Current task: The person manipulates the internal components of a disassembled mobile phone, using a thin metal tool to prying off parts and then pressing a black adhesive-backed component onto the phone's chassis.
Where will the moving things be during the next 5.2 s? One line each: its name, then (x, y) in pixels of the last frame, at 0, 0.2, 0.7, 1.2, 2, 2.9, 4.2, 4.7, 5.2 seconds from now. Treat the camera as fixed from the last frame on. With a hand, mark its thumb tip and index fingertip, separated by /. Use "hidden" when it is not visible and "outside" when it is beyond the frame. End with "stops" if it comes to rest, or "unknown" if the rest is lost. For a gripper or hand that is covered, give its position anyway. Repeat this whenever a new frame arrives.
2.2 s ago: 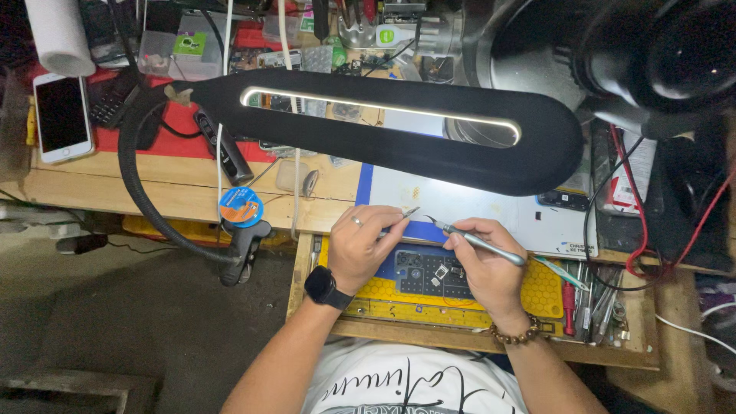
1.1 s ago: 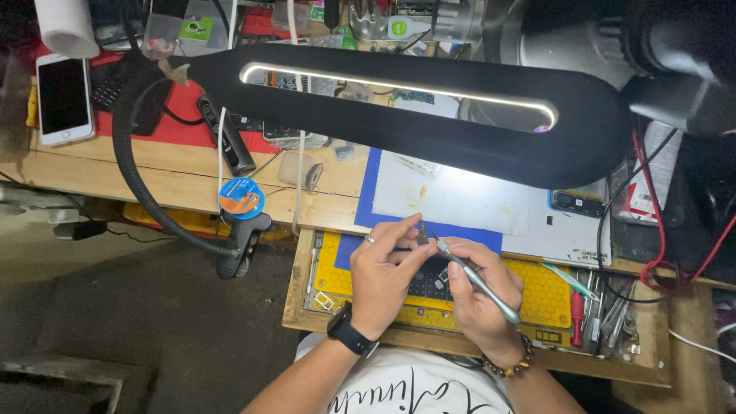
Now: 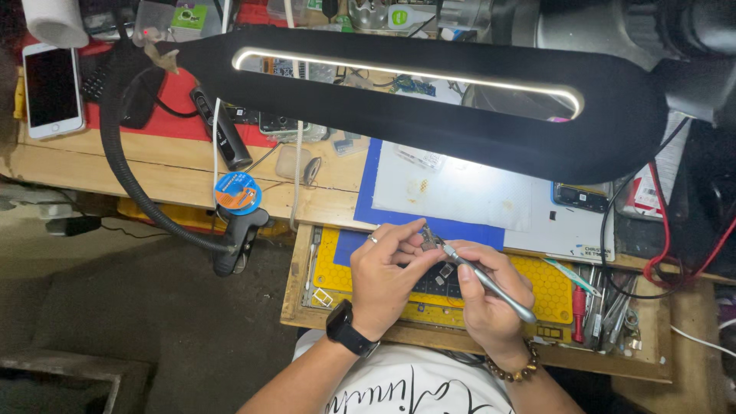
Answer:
left hand: (439, 252)/(423, 220) (439, 253)/(423, 221) (439, 254)/(424, 222) (438, 256)/(422, 223) (439, 258)/(425, 225) (437, 259)/(430, 228) (430, 265)/(424, 233) (429, 265)/(423, 232) (436, 258)/(422, 226)
right hand: (464, 263)/(462, 249) (465, 266)/(463, 252) (464, 267)/(463, 253) (467, 266)/(463, 254) (467, 266)/(463, 254) (465, 272)/(466, 259) (462, 278)/(465, 266) (459, 276)/(460, 264) (470, 271)/(468, 257)

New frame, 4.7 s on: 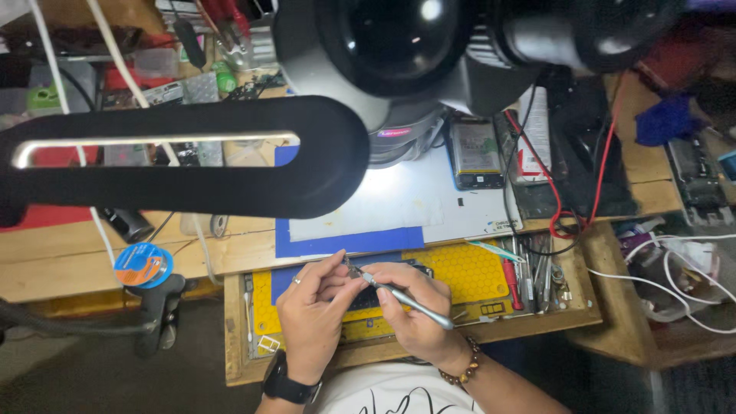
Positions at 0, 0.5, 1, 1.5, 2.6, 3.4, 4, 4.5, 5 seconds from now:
silver precision knife: (404, 299) (415, 286) (405, 293) (407, 297) (403, 301) (404, 301) (407, 300) (407, 300) (414, 295)
right hand: (382, 288)/(379, 276) (395, 278)/(390, 265) (383, 281)/(380, 269) (384, 283)/(382, 270) (381, 285)/(383, 273) (384, 287)/(384, 274) (385, 286)/(386, 274) (388, 286)/(387, 276) (394, 281)/(393, 269)

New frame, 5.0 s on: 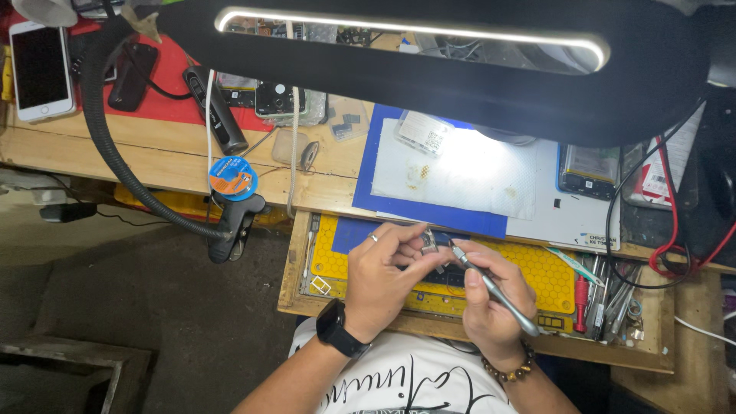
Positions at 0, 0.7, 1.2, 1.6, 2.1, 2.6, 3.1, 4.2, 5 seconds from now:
silver precision knife: (493, 287) (529, 305) (539, 291) stops
small black circuit board: (429, 240) (381, 227) (440, 277) (448, 265) (450, 278) (451, 280) (459, 277) (447, 270) (461, 287)
opened smartphone with orange flex cable: (279, 95) (279, 95) (279, 95) (279, 95) (310, 101) (339, 107) (367, 112) (418, 246) (398, 235)
left hand: (441, 256)/(425, 222) (367, 235)/(372, 226) (425, 278)/(427, 271) (395, 129)/(386, 99) (314, 51)/(279, 21) (339, 36)/(319, 27) (386, 133)/(332, 71) (398, 286)/(365, 232) (404, 247)/(411, 233)
right hand: (472, 267)/(474, 255) (548, 306)/(540, 291) (460, 289)/(459, 265) (455, 272)/(454, 260) (461, 286)/(460, 274) (461, 288)/(461, 276) (471, 286)/(470, 271) (461, 279)/(458, 270) (473, 295)/(475, 283)

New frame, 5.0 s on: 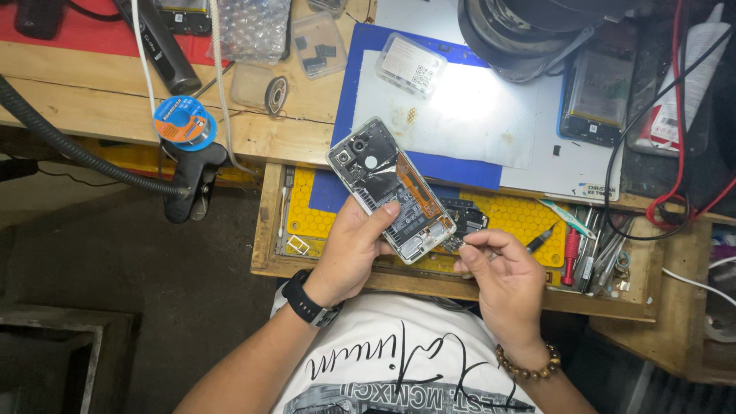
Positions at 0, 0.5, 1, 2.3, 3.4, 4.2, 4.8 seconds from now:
small black circuit board: (454, 244) (443, 239) (436, 239) (467, 230) (454, 228) (451, 227) (448, 240)
right hand: (467, 253)/(469, 240) (447, 260)/(456, 245) (426, 262)/(438, 250) (496, 231)/(487, 228) (470, 239)/(476, 227) (463, 242)/(469, 231) (447, 256)/(458, 252)

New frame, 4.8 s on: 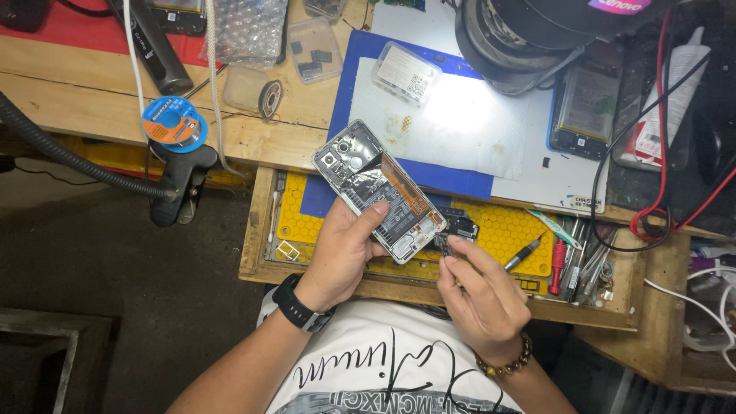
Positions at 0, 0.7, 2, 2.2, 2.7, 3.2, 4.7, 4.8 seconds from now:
small black circuit board: (443, 244) (432, 239) (431, 233) (431, 233) (425, 241) stops
left hand: (382, 203)/(387, 186) (384, 205)/(390, 190) (384, 204)/(394, 190) (385, 204)/(394, 188) (385, 206)/(390, 187) (392, 208)/(398, 193) stops
right hand: (441, 260)/(454, 256) (432, 264)/(430, 251) (426, 258)/(429, 245) (427, 257)/(429, 247) (438, 258)/(453, 244) (452, 238)/(440, 226) stops

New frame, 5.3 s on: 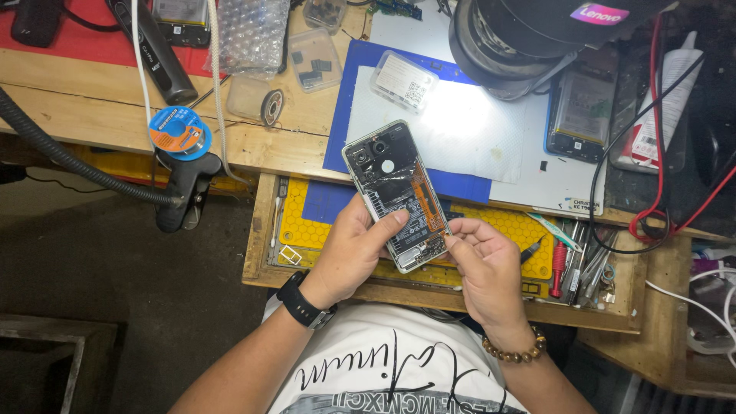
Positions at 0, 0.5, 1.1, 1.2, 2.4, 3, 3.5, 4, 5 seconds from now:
small black circuit board: (431, 246) (428, 246) (432, 232) (432, 231) (425, 222) (425, 222) (427, 223) (430, 225) (423, 224)
opened smartphone with orange flex cable: (397, 197) (399, 191) (416, 173) (415, 175) (407, 162) (411, 161) stops
left hand: (401, 213)/(405, 199) (401, 202)/(409, 182) (423, 244)/(404, 152) (422, 244)/(403, 153) (415, 226)/(396, 145) (417, 224)/(396, 143) (420, 225)/(399, 147) (419, 225)/(406, 150) (409, 224)/(405, 149)
right hand: (451, 238)/(445, 225) (444, 247)/(441, 219) (449, 235)/(447, 209) (447, 236)/(446, 211) (439, 229)/(436, 205) (436, 229)/(434, 204) (438, 234)/(448, 207) (429, 241)/(443, 212) (443, 227)/(446, 214)

